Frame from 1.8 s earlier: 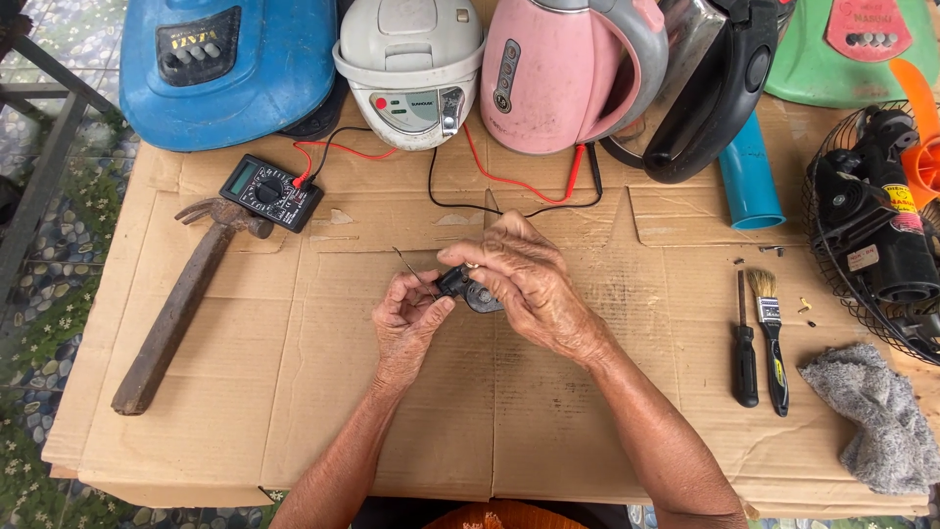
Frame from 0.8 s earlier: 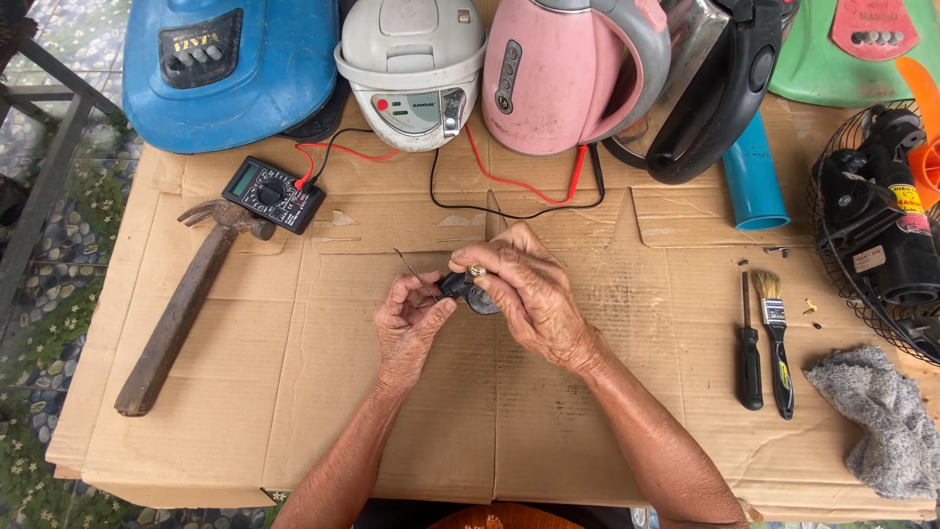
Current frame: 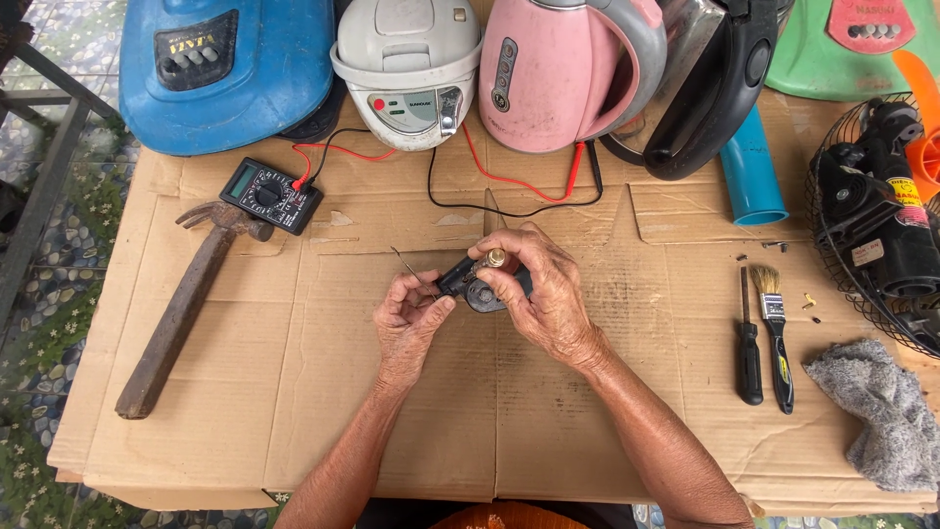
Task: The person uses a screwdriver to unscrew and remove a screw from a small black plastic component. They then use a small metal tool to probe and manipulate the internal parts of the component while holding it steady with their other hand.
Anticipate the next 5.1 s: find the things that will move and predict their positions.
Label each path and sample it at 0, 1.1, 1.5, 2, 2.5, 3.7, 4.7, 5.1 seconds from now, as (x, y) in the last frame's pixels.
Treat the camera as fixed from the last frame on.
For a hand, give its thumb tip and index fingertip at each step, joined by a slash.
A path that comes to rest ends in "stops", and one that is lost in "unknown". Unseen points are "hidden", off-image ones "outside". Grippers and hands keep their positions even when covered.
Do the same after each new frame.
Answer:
small black plastic component with wires: (473, 285) (469, 285) (464, 283) (470, 287) (467, 287) (464, 286) (465, 286) (454, 290)
small screwdriver with brass cap: (491, 262) (492, 259) (484, 270) (473, 268) (488, 259) (479, 248) (484, 246) (467, 280)
right hand: (476, 268)/(477, 242) (469, 267)/(490, 247) (464, 273)/(461, 242) (466, 272)/(451, 252) (464, 263)/(478, 245) (456, 254)/(482, 237) (462, 254)/(478, 239) (455, 287)/(452, 278)

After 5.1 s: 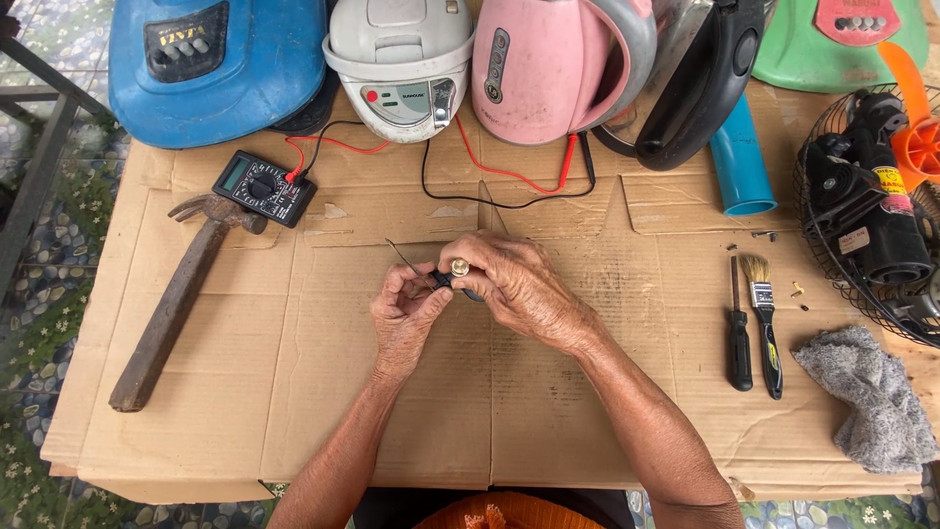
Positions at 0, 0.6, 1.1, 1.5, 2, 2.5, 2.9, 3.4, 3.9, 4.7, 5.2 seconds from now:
small black plastic component with wires: (448, 281) (471, 274) (469, 277) (473, 275) (472, 274) (473, 275) (474, 261) (481, 258) (464, 252) (470, 255) (461, 256)
small screwdriver with brass cap: (460, 269) (516, 254) (496, 269) (504, 254) (508, 255) (506, 255) (493, 239) (500, 223) (483, 247) (497, 221) (484, 234)
left hand: (453, 290)/(429, 266) (453, 290)/(431, 266) (452, 291)/(430, 267) (452, 289)/(431, 264) (451, 289)/(430, 264) (449, 290)/(429, 265) (454, 269)/(434, 242) (456, 266)/(440, 239) (452, 262)/(436, 241) (460, 267)/(438, 245) (466, 270)/(438, 249)
right hand: (448, 276)/(445, 266) (486, 257)/(509, 241) (480, 274)/(481, 258) (487, 262)/(494, 244) (493, 258)/(503, 245) (491, 257)/(502, 246) (478, 251)/(479, 229) (491, 235)/(483, 214) (472, 248)/(461, 241) (468, 232)/(477, 207) (465, 245)/(469, 225)

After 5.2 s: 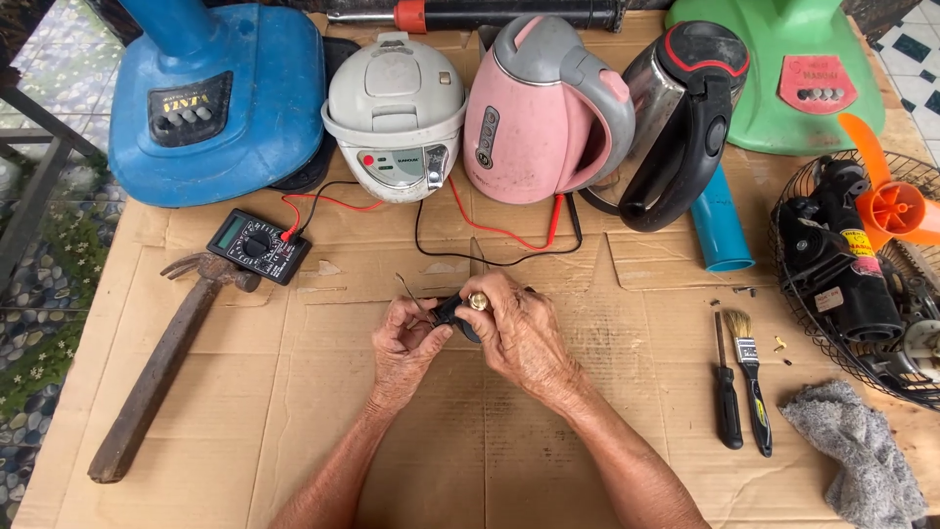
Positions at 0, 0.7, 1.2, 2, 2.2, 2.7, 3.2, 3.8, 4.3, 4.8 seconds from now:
small black plastic component with wires: (454, 314) (480, 315) (478, 317) (473, 317) (461, 314) (460, 308) (467, 316) (464, 312) (454, 314) (464, 314)
small screwdriver with brass cap: (476, 301) (506, 268) (499, 276) (489, 289) (482, 306) (489, 291) (488, 301) (486, 302) (477, 303) (488, 285)
left hand: (458, 327)/(431, 307) (454, 328)/(436, 306) (454, 326)/(436, 304) (454, 326)/(436, 302) (455, 326)/(436, 304) (455, 328)/(434, 305) (458, 329)/(438, 306) (456, 328)/(435, 303) (458, 330)/(437, 307) (454, 322)/(448, 315)
right hand: (458, 312)/(462, 293) (493, 266)/(496, 251) (481, 286)/(478, 275) (475, 295)/(468, 283) (469, 314)/(467, 298) (463, 297)/(484, 284) (474, 313)/(478, 297) (469, 312)/(463, 288) (465, 311)/(461, 294) (460, 292)/(482, 278)

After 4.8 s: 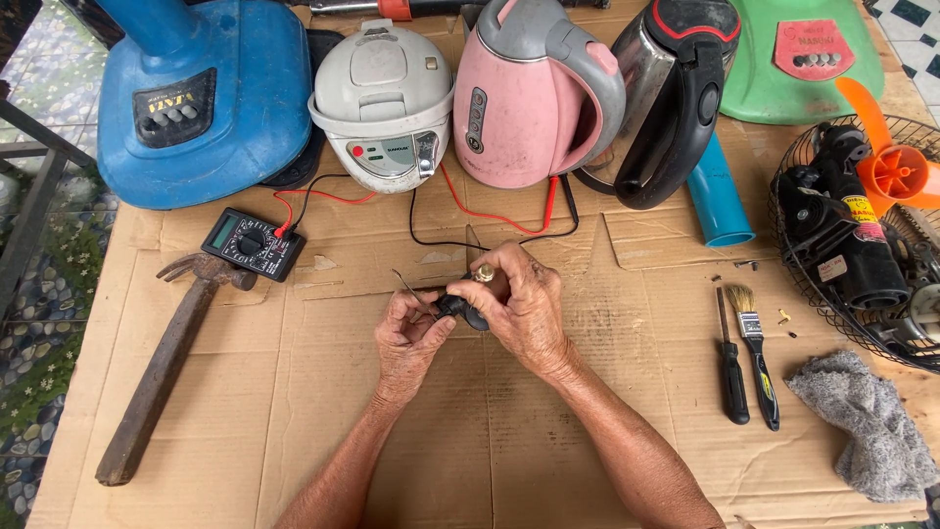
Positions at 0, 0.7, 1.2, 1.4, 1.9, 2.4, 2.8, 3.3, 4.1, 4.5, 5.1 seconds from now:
small screwdriver with brass cap: (482, 275) (477, 309) (468, 306) (492, 283) (501, 283) (498, 285) (494, 288) (482, 303) (486, 297) (491, 279) (491, 294)
left hand: (451, 314)/(445, 307) (457, 319)/(434, 298) (463, 326)/(438, 304) (457, 322)/(433, 300) stops
right hand: (453, 283)/(476, 268) (470, 309)/(463, 309) (442, 315)/(452, 292) (455, 295)/(471, 278) (485, 297)/(483, 284) (481, 301)/(481, 289) (480, 303)/(478, 295) (471, 315)/(469, 304) (467, 302)/(467, 290) (466, 278)/(478, 275) (469, 300)/(472, 276)

